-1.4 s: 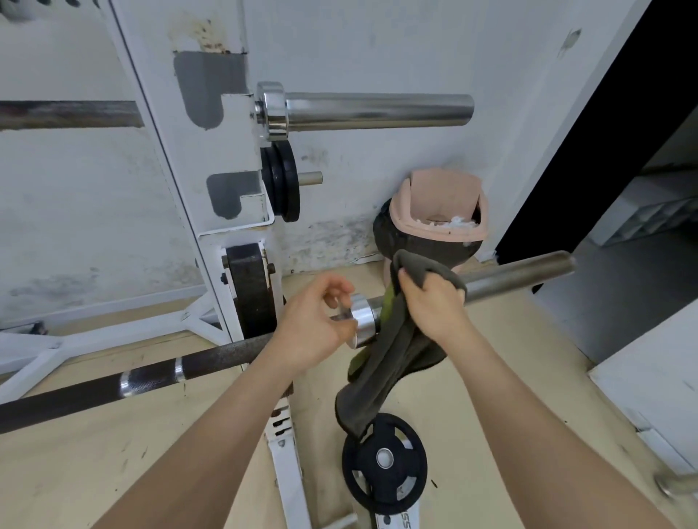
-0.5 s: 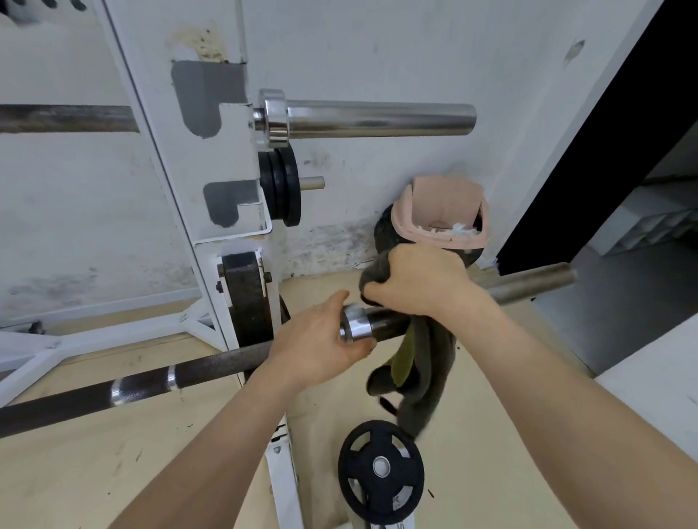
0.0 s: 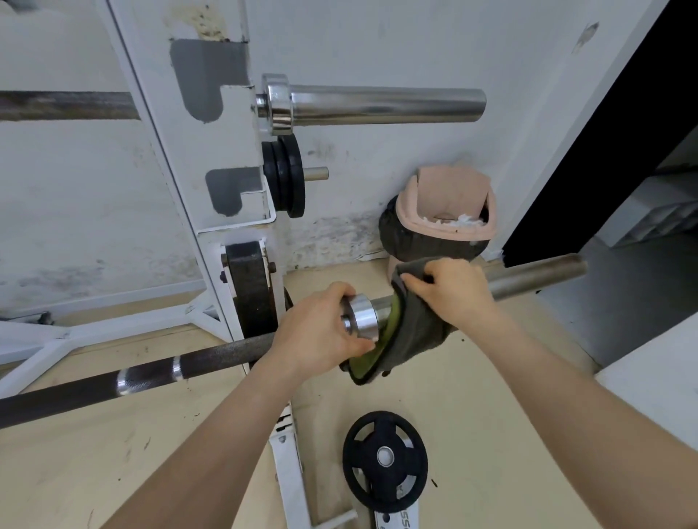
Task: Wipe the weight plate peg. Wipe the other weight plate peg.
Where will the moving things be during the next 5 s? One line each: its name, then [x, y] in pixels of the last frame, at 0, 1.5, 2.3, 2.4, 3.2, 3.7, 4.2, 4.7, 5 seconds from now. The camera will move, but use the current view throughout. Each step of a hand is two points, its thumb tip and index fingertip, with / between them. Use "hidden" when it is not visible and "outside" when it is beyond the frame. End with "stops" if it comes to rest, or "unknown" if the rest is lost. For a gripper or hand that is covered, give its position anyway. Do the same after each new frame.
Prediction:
grey and green cleaning cloth: [406, 325] [460, 337] [535, 296] [533, 296] [511, 300] [556, 289] [381, 262] hidden hidden
left hand: [375, 339]/[357, 290] [380, 336]/[359, 273] [468, 311]/[454, 292] [474, 314]/[458, 300] [396, 303]/[387, 289] [335, 366]/[347, 322] [388, 351]/[353, 267] unknown
right hand: [399, 271]/[429, 291] [370, 281]/[367, 295] [580, 239]/[569, 257] [590, 244]/[578, 258] [546, 291]/[531, 283] [618, 257]/[625, 246] [424, 191]/[405, 183] outside unknown

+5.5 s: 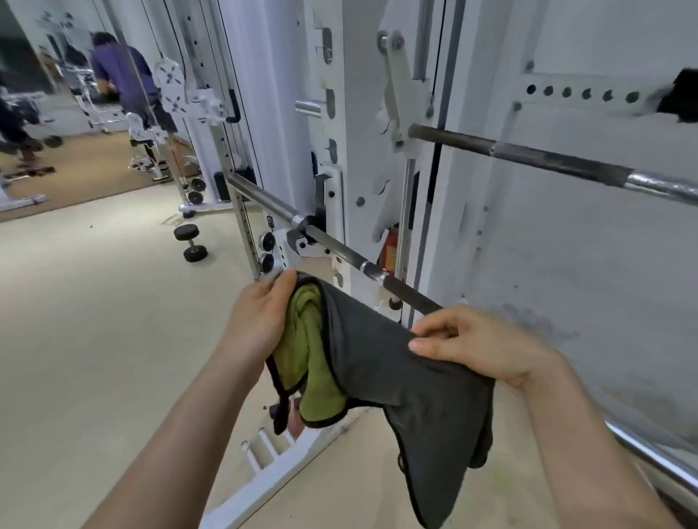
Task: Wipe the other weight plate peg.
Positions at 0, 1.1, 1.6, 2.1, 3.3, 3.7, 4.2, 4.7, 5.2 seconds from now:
grey and green cleaning cloth: [382, 371] [282, 201] [280, 235] [239, 204] [265, 197] [256, 187] [269, 198] [296, 217] [287, 208]
left hand: [293, 264]/[315, 279] [278, 200]/[293, 193] [290, 234]/[308, 211] [245, 203]/[262, 184] [271, 189]/[273, 196] [262, 178]/[262, 181] [266, 196]/[280, 197] [281, 196]/[271, 210] [291, 198]/[287, 209]
right hand: [404, 344]/[398, 348] [286, 225]/[302, 206] [293, 215]/[302, 189] [288, 213]/[297, 215] [263, 214]/[281, 187] [265, 200]/[280, 174] [261, 174]/[289, 183] [283, 222]/[297, 213] [270, 218]/[297, 195]

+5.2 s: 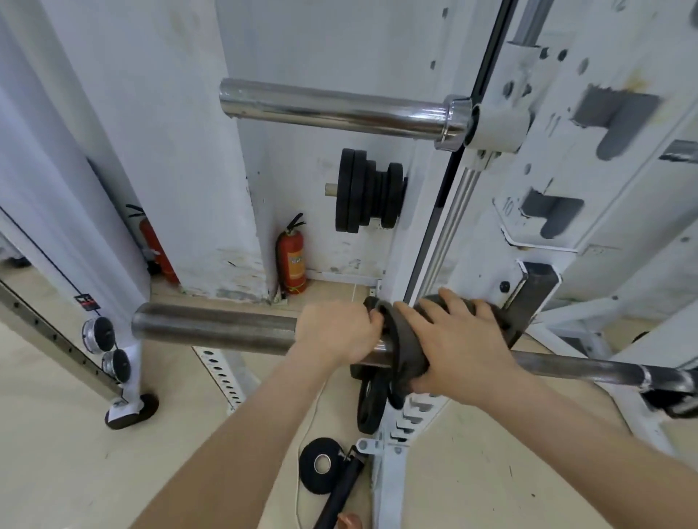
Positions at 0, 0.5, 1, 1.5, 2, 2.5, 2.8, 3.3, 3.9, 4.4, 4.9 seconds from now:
grey and green cleaning cloth: [414, 344] [426, 343] [436, 365] [639, 320] [665, 347] [545, 382] [554, 438] [550, 406] [563, 401] [576, 392] [638, 390]
left hand: [374, 311]/[356, 328] [393, 332]/[379, 335] [417, 293]/[411, 319] [454, 312]/[448, 335] [488, 324]/[466, 343] [487, 335]/[472, 345] [469, 314]/[458, 330] [480, 327]/[460, 348] [477, 323]/[452, 351] [480, 325]/[459, 351] [506, 362]/[497, 346]
right hand: [398, 383]/[395, 304] [429, 387]/[434, 316] [455, 379]/[452, 329] [648, 341]/[669, 275] [686, 307]/[691, 352] [543, 340]/[549, 367] [543, 319]/[546, 334] [545, 313]/[549, 335] [581, 338]/[568, 345] [604, 346]/[589, 365] [685, 350]/[661, 367]

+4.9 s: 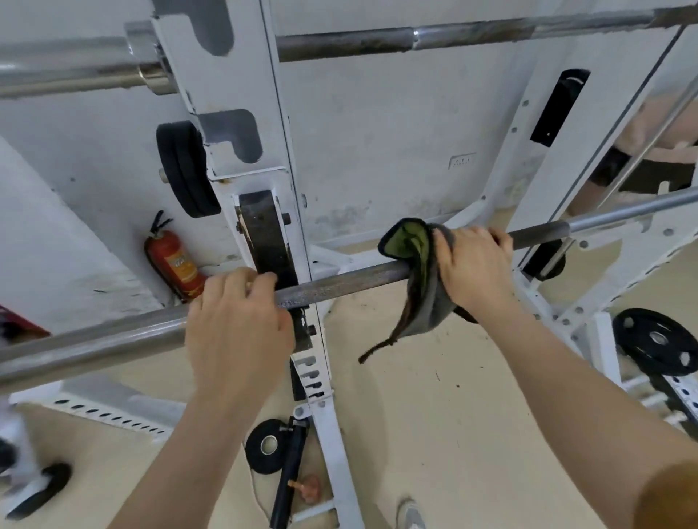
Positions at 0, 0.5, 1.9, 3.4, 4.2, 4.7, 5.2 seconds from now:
grey and green cleaning cloth: [425, 278] [490, 253] [467, 261] [407, 284] [464, 268] [480, 269] [498, 259]
left hand: [268, 301]/[267, 288] [402, 287]/[389, 253] [401, 276]/[387, 282] [383, 301]/[382, 284] [468, 255]/[466, 245] [479, 260]/[464, 261] [491, 264]/[492, 249]
right hand: [441, 229]/[443, 251] [489, 216]/[501, 245] [482, 225]/[483, 245] unknown

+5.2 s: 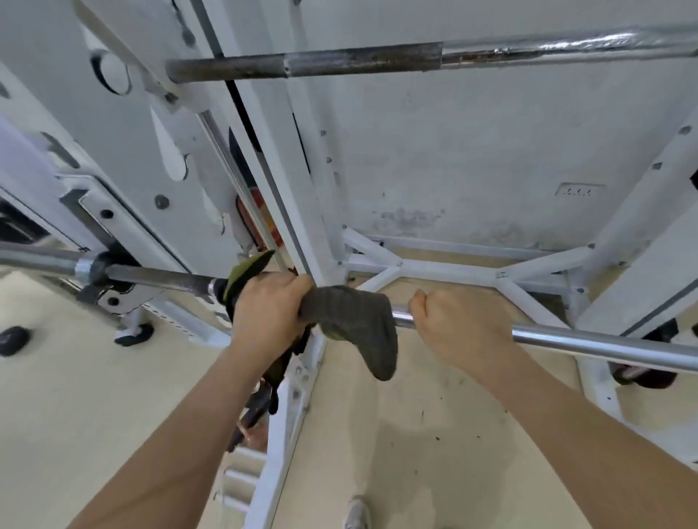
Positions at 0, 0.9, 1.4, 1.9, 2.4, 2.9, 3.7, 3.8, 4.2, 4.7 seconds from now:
grey and green cleaning cloth: [318, 314] [454, 325] outside outside outside outside outside outside outside outside
left hand: [311, 316]/[307, 301] [466, 353]/[437, 328] outside outside outside outside outside outside outside outside
right hand: [419, 301]/[421, 305] [439, 324]/[462, 322] outside outside outside outside outside outside outside outside

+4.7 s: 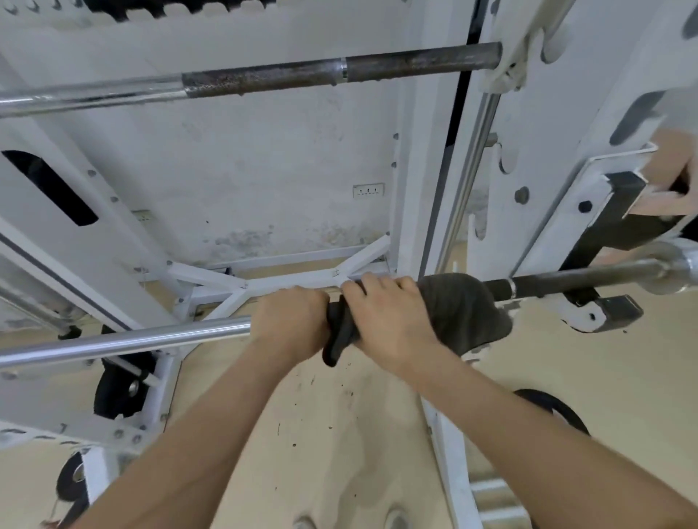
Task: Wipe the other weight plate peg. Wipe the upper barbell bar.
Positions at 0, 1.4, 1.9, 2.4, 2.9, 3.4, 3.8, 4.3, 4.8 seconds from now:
grey and green cleaning cloth: [436, 314] [531, 293] [473, 315] [433, 311] [420, 310] [312, 217] [66, 76] outside [27, 142]
left hand: [321, 310]/[314, 316] [468, 302]/[475, 279] [345, 336]/[360, 314] [408, 306]/[381, 307] [374, 211]/[404, 210] [235, 217]/[236, 181] outside outside outside
right hand: [353, 327]/[351, 295] [534, 316]/[521, 278] [365, 329]/[362, 289] [460, 322]/[438, 278] [436, 240]/[410, 246] [319, 66]/[328, 65] outside outside [59, 157]/[26, 81]

